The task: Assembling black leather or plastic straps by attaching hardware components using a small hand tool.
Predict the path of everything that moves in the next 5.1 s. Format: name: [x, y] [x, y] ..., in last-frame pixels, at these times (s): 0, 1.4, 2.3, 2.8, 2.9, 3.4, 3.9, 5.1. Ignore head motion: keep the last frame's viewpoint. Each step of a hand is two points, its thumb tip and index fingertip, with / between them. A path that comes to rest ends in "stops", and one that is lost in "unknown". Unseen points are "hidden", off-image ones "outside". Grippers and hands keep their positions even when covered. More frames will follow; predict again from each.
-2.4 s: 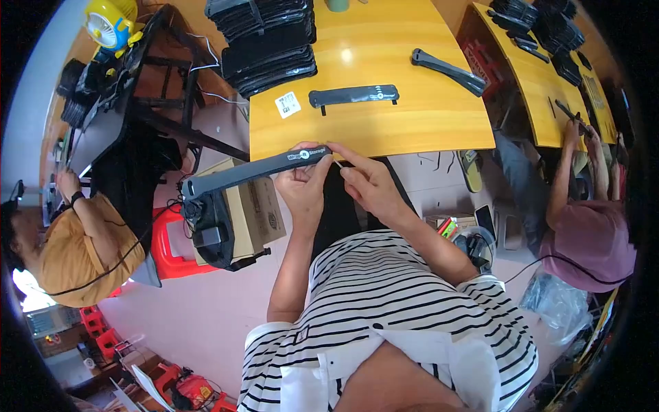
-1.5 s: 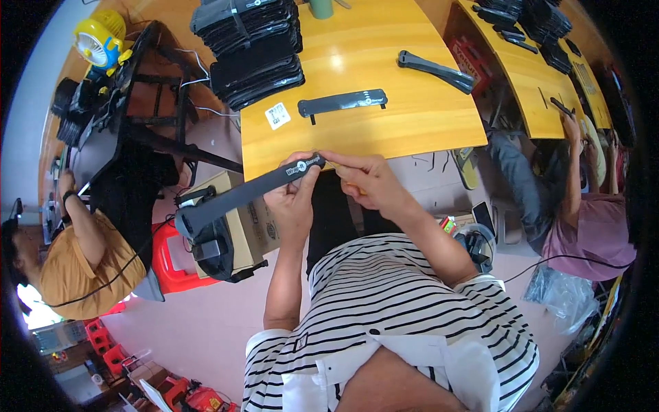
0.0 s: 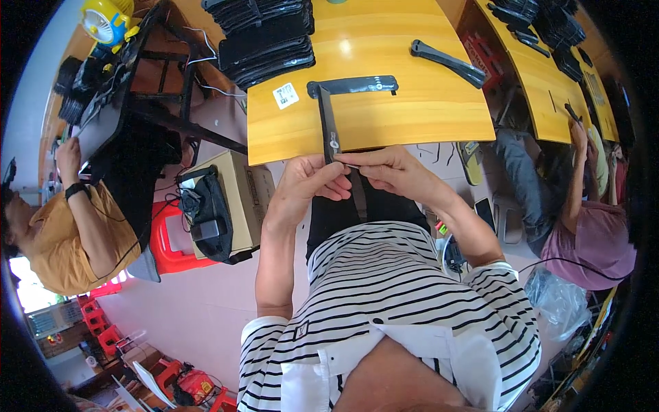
bunch of black straps with white logo: [328, 126] [357, 204] [278, 131] stops
black strap with white logo: hidden [448, 125] [471, 72] [383, 137] [370, 155] [357, 143] [353, 99] [354, 95]
small yellow-handled pick tool: [359, 169] [495, 90] [541, 113] [490, 124] [480, 127] [434, 138] [415, 91] [409, 91]
left hand: [339, 162]/[346, 169] [299, 248]/[292, 264] [290, 149]/[310, 156] [358, 174]/[376, 194] [339, 144]/[374, 152] [329, 138]/[339, 132] [311, 99]/[313, 100] [314, 95]/[311, 100]
right hand: [363, 171]/[340, 157] [491, 79]/[496, 93] [524, 97]/[526, 98] [449, 151]/[440, 138] [429, 165]/[417, 156] [414, 142]/[411, 143] [395, 96]/[399, 100] [396, 91]/[399, 98]

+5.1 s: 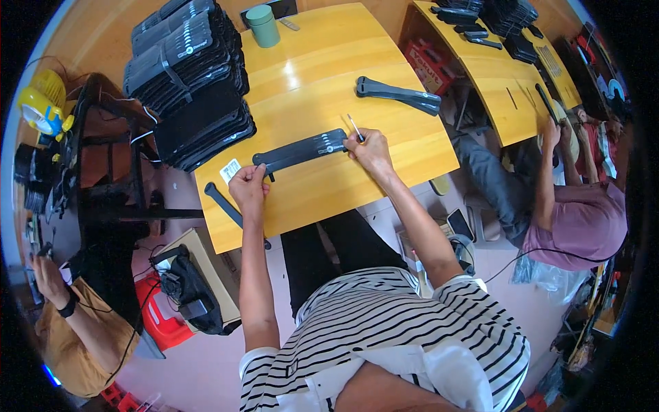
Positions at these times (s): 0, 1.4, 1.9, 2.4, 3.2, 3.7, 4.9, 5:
bunch of black straps with white logo: [232, 210] [232, 210] [232, 210] [232, 210] [232, 210] [231, 222] [229, 254] [229, 253]
small yellow-handled pick tool: [359, 136] [356, 136] [355, 136] [355, 135] [366, 133] [353, 224] [316, 258] [316, 258]
left hand: [261, 164]/[260, 169] [261, 166]/[259, 172] [261, 165]/[259, 172] [261, 164]/[258, 173] [236, 171]/[238, 176] [248, 227]/[241, 230] [262, 248]/[266, 238] [262, 248]/[266, 238]
right hand: [346, 140]/[349, 146] [344, 143]/[349, 147] [345, 141]/[349, 144] [346, 140]/[349, 143] [350, 137]/[353, 142] [340, 229]/[343, 227] [321, 258]/[300, 240] [321, 259]/[299, 239]

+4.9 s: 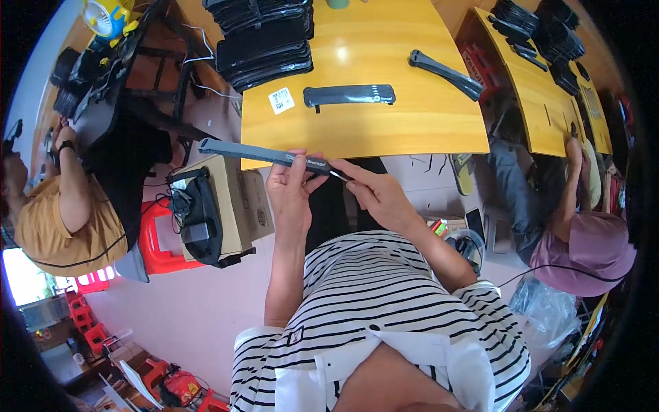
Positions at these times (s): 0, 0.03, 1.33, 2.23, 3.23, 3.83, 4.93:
bunch of black straps with white logo: [263, 154] [262, 154] [257, 152] [276, 129] [268, 162] [280, 207] [277, 142]
left hand: [297, 157]/[304, 150] [297, 157]/[303, 150] [321, 166]/[315, 150] [337, 174]/[324, 146] [332, 165]/[324, 153] [329, 160]/[322, 158] [329, 159]/[332, 158]

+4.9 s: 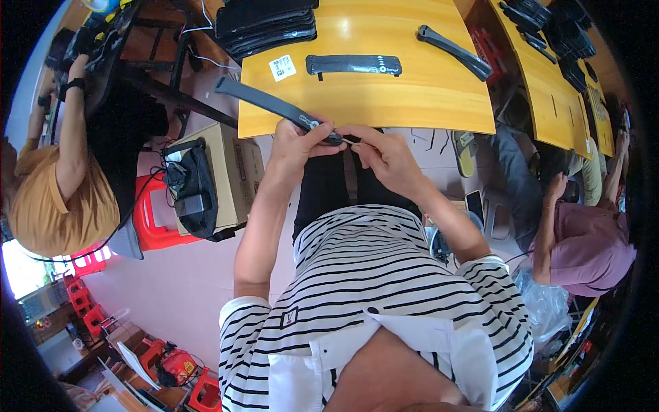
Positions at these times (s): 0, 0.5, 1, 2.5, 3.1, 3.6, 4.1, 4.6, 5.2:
bunch of black straps with white logo: [278, 106] [287, 107] [307, 95] [291, 183] [263, 105] stops
black strap with white logo: hidden hidden hidden [544, 95] [460, 94] [418, 92] [341, 122] [356, 106] [353, 77]
small yellow-handled pick tool: [356, 145] [361, 147] [364, 150] [569, 137] hidden hidden [419, 135] [430, 108] [419, 80]
left hand: [332, 125]/[335, 125] [345, 137]/[341, 146] [344, 149]/[342, 160] [252, 227]/[255, 231] [279, 128]/[292, 141] [303, 136]/[327, 150] [331, 107]/[346, 107] [313, 102]/[316, 98] [314, 75]/[311, 75]
right hand: [358, 149]/[344, 134] [361, 149]/[348, 132] [365, 151]/[346, 139] [584, 126]/[580, 135] [512, 113]/[511, 114] [467, 123]/[465, 110] [409, 133]/[401, 132] [410, 106]/[410, 109] [401, 79]/[405, 84]

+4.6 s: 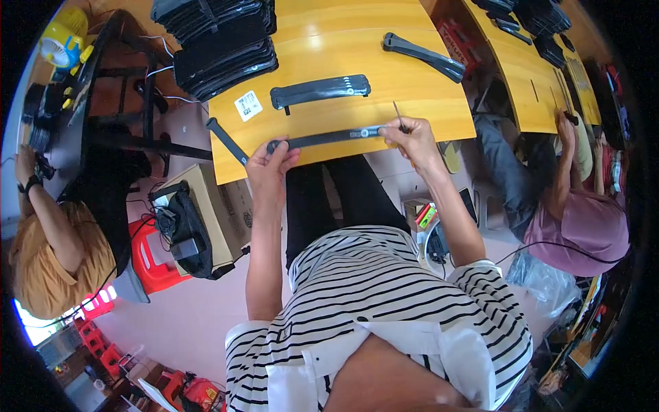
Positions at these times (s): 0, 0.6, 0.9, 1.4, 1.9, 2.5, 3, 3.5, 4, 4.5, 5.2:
black strap with white logo: [326, 137] [320, 100] stops
small yellow-handled pick tool: [403, 127] [389, 94] [385, 93] [385, 94] [387, 95] [384, 93] [383, 92] [380, 89] [372, 69] [340, 61] [364, 163]
left hand: [281, 142]/[284, 136] [280, 108]/[278, 109] [281, 107]/[277, 108] [280, 108]/[276, 110] [280, 107]/[277, 109] [280, 107]/[276, 109] [280, 107]/[276, 110] [275, 106]/[266, 107] [298, 96]/[279, 85] [319, 97]/[296, 75] [248, 162]/[228, 165]
right hand: [381, 128]/[382, 131] [370, 96]/[375, 100] [369, 95]/[375, 100] [369, 97]/[375, 102] [370, 97]/[378, 101] [368, 95]/[376, 101] [369, 95]/[377, 101] [367, 93]/[375, 97] [370, 71]/[373, 74] [345, 62]/[348, 62] [352, 158]/[351, 155]

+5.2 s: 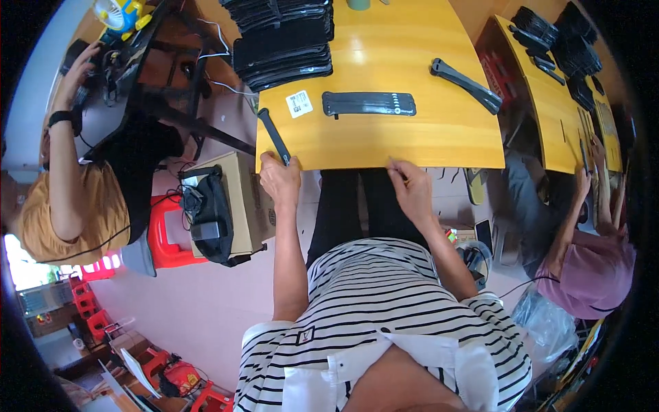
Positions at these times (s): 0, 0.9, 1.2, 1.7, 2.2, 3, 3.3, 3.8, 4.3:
bunch of black straps with white logo: [276, 139] [284, 153] [270, 156] [257, 162] [257, 164] [262, 190] [272, 201] [287, 221] [301, 227]
small yellow-handled pick tool: [403, 176] [367, 185] [351, 189] [349, 190] [347, 191] [353, 186] [350, 188] [355, 197] [360, 205]
left hand: [290, 157]/[270, 156] [317, 163]/[321, 155] [308, 163]/[308, 154] [308, 167]/[301, 156] [309, 169]/[301, 156] [318, 173]/[314, 163] [325, 170]/[327, 164] [332, 169]/[332, 165] [331, 169]/[329, 167]
right hand: [392, 170]/[391, 167] [374, 180]/[361, 170] [358, 189]/[340, 163] [352, 195]/[332, 164] [349, 198]/[332, 166] [352, 191]/[340, 164] [354, 189]/[343, 162] [354, 187]/[349, 160] [349, 184]/[339, 164]

